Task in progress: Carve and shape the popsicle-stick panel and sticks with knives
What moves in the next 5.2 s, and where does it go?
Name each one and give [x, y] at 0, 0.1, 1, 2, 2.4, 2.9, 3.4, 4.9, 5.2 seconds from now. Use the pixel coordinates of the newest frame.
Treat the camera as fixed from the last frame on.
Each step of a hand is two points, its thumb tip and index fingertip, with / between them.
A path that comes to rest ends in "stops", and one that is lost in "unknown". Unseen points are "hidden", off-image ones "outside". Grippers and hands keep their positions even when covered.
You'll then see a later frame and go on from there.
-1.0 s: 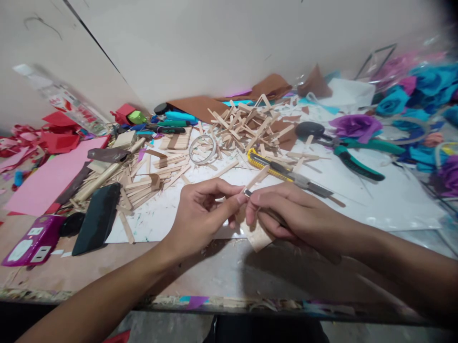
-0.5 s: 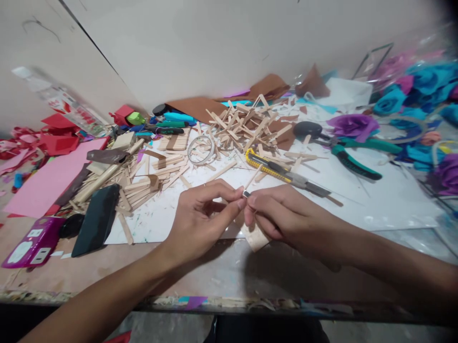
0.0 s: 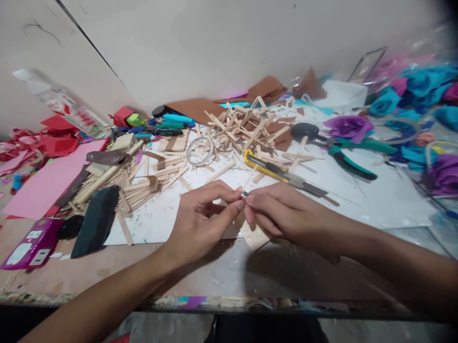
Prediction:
left hand: [245, 204]/[249, 208] [245, 204]/[249, 208] [244, 198]/[240, 196] [247, 199]/[241, 199] [248, 195]/[243, 197] [247, 199]/[241, 200] [247, 201]/[241, 203] [250, 205]/[242, 214] [249, 203]/[243, 213]

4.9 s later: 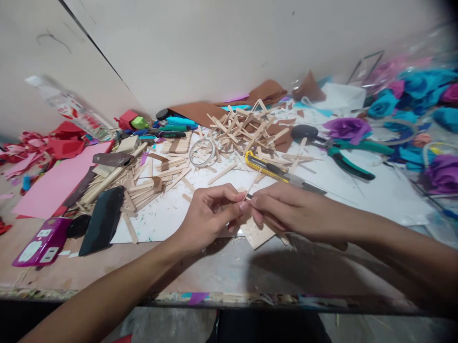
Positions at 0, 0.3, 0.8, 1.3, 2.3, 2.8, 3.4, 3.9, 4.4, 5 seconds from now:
wooden-handled carving knife: [269, 212] [267, 216] [267, 218] [269, 216] [269, 206] [270, 206] [269, 208] [274, 194] [280, 178] [277, 183]
wooden popsicle stick: [250, 187] [250, 185] [250, 185] [250, 187] [246, 182] [248, 181] [245, 183] [244, 197] [242, 193] [246, 189]
left hand: [251, 204]/[243, 213] [250, 202]/[244, 212] [250, 201]/[245, 210] [252, 203]/[245, 212] [248, 194]/[246, 192] [249, 198]/[248, 194] [250, 197]/[251, 203] [248, 207]/[249, 211] [240, 205]/[244, 196] [231, 198]/[237, 200]
right hand: [252, 201]/[260, 227] [251, 200]/[260, 224] [249, 201]/[258, 225] [251, 201]/[259, 226] [247, 192]/[254, 219] [247, 195]/[249, 219] [249, 197]/[254, 215] [253, 188]/[264, 203] [256, 179]/[251, 170] [267, 160]/[265, 163]

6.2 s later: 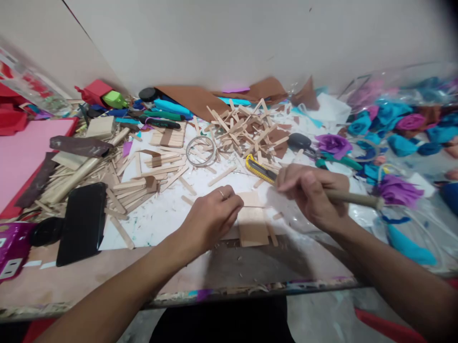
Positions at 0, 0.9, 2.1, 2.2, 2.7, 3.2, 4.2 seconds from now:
wooden-handled carving knife: [336, 195] [301, 184] [294, 181] [294, 180] [299, 183] [301, 187] [293, 200]
wooden popsicle stick: [252, 204] [258, 213] [253, 212] [256, 211] [254, 206] stops
left hand: [238, 207]/[241, 209] [239, 212]/[243, 215] [241, 203]/[242, 202] [242, 205]/[243, 207] [239, 221]/[246, 215] [244, 243]/[260, 224] [248, 244]/[262, 223]
right hand: [303, 177]/[281, 192] [359, 138]/[297, 194] [335, 142]/[297, 192] [340, 145]/[297, 193] [350, 145]/[301, 200] [338, 148]/[309, 198] [295, 178]/[305, 213]

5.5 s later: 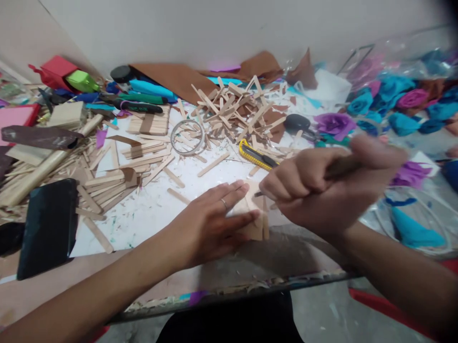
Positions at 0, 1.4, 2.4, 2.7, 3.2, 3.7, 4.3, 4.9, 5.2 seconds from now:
wooden-handled carving knife: [329, 171] [325, 163] [329, 176] [318, 175] [311, 179] [304, 180] [298, 172] [299, 168] [301, 167]
wooden popsicle stick: [251, 195] [248, 205] [249, 200] [248, 202] [252, 204] [251, 206] stops
left hand: [245, 238]/[258, 217] [245, 238]/[251, 223] [238, 207]/[233, 210] [237, 210]/[240, 207] [239, 211]/[249, 210] [238, 211]/[249, 209] [233, 214]/[250, 208] stops
right hand: [341, 124]/[320, 190] [378, 105]/[330, 180] [399, 110]/[333, 193] [390, 111]/[319, 194] [387, 122]/[308, 197] [369, 129]/[302, 198] [356, 108]/[303, 191] [340, 106]/[305, 185] [347, 104]/[306, 187]

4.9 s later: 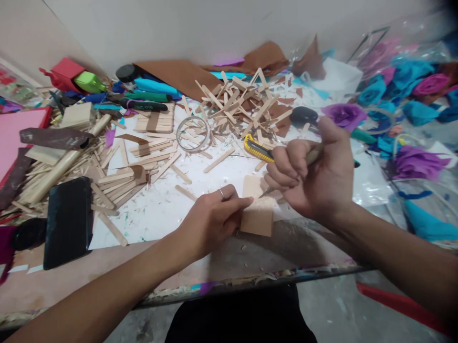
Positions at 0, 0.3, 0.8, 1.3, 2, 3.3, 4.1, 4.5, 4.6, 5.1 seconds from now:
wooden-handled carving knife: [306, 159] [308, 159] [311, 166] [312, 169] [309, 173] [297, 184] [297, 190] [294, 196] [293, 196] [289, 199]
right hand: [351, 93]/[312, 177] [358, 91]/[313, 179] [370, 98]/[316, 187] [357, 104]/[317, 188] [351, 115]/[312, 191] [347, 133]/[301, 200] [351, 139]/[301, 204] [341, 156]/[300, 209] [322, 157]/[299, 209] [290, 180]/[300, 210]

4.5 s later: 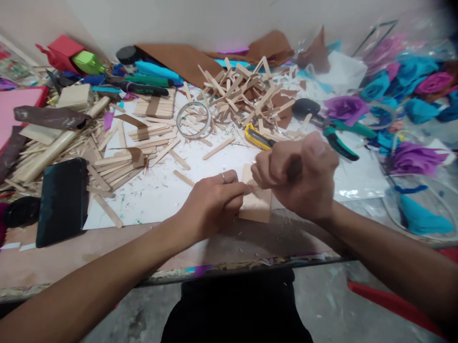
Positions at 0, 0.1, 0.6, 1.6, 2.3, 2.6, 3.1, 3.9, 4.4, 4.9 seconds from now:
wooden-handled carving knife: [292, 170] [291, 170] [287, 177] [297, 154] [267, 165] [259, 162] [289, 140] [280, 150] [270, 156] [306, 129]
wooden popsicle stick: [255, 192] [256, 193] [254, 192] [257, 187] [257, 189] [255, 191] [258, 187] [257, 187] [257, 187] [257, 183]
left hand: [237, 193]/[254, 196] [238, 193]/[252, 198] [238, 194]/[253, 198] [241, 193]/[255, 190] [243, 194]/[255, 190] [242, 194]/[254, 193] [240, 193]/[254, 190] [240, 192]/[254, 189] [241, 193]/[254, 190] [242, 190]/[252, 186]
right hand: [343, 114]/[297, 188] [323, 118]/[297, 189] [289, 153]/[297, 191] [350, 88]/[294, 161] [292, 79]/[279, 146] [272, 88]/[267, 149] [319, 53]/[297, 130] [304, 64]/[288, 137] [284, 80]/[273, 146] [350, 31]/[304, 127]

